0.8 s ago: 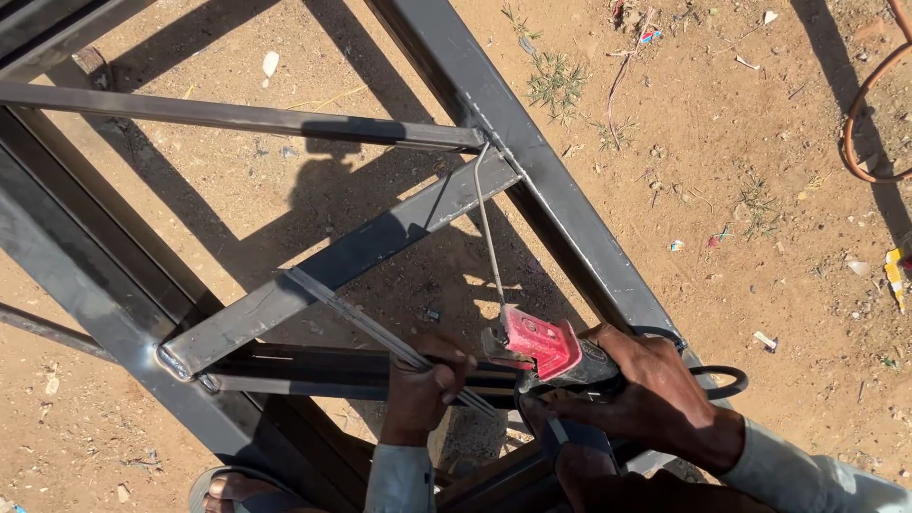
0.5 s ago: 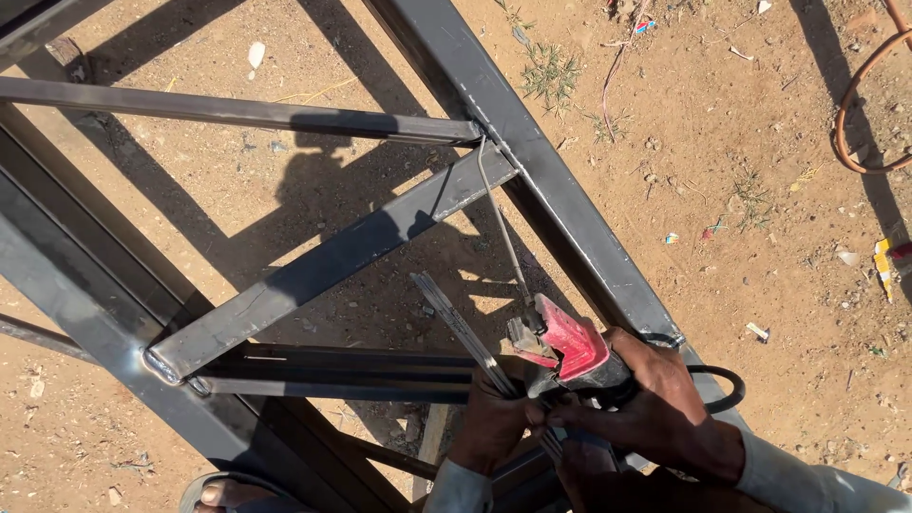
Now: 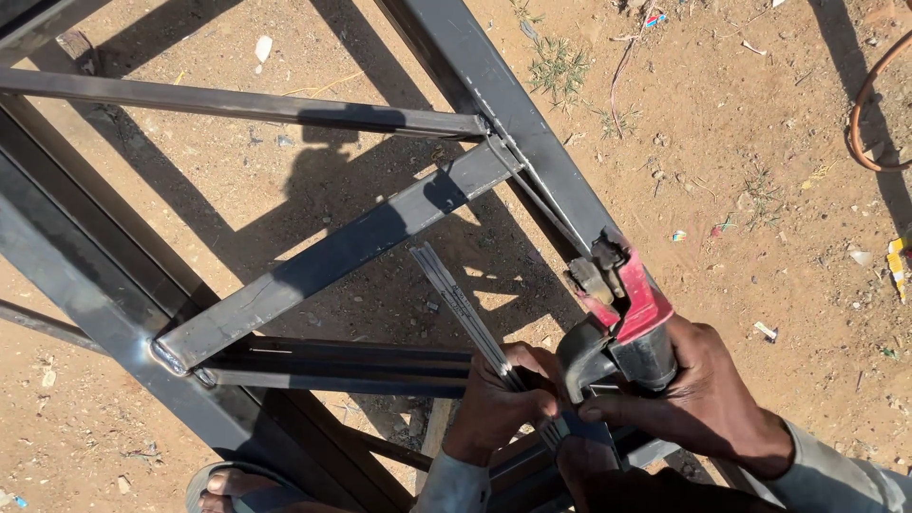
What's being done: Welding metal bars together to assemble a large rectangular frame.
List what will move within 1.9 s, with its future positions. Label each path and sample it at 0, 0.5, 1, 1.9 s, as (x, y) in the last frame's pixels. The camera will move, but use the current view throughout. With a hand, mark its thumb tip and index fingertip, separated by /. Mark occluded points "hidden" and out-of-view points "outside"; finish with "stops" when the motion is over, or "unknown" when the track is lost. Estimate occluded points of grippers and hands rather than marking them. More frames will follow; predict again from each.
red and black electrode holder: (627, 316) (547, 363) (561, 352) (563, 365)
bent welding electrode: (543, 187) (476, 221) (492, 225) (478, 223)
bundle of welding rods: (483, 339) (486, 319) (493, 323) (482, 331)
left hand: (560, 405)/(554, 379) (544, 385)/(546, 352) (556, 382)/(549, 339) (550, 390)/(544, 345)
right hand: (593, 405)/(610, 324) (580, 413)/(580, 338) (573, 410)/(592, 328) (574, 420)/(587, 341)

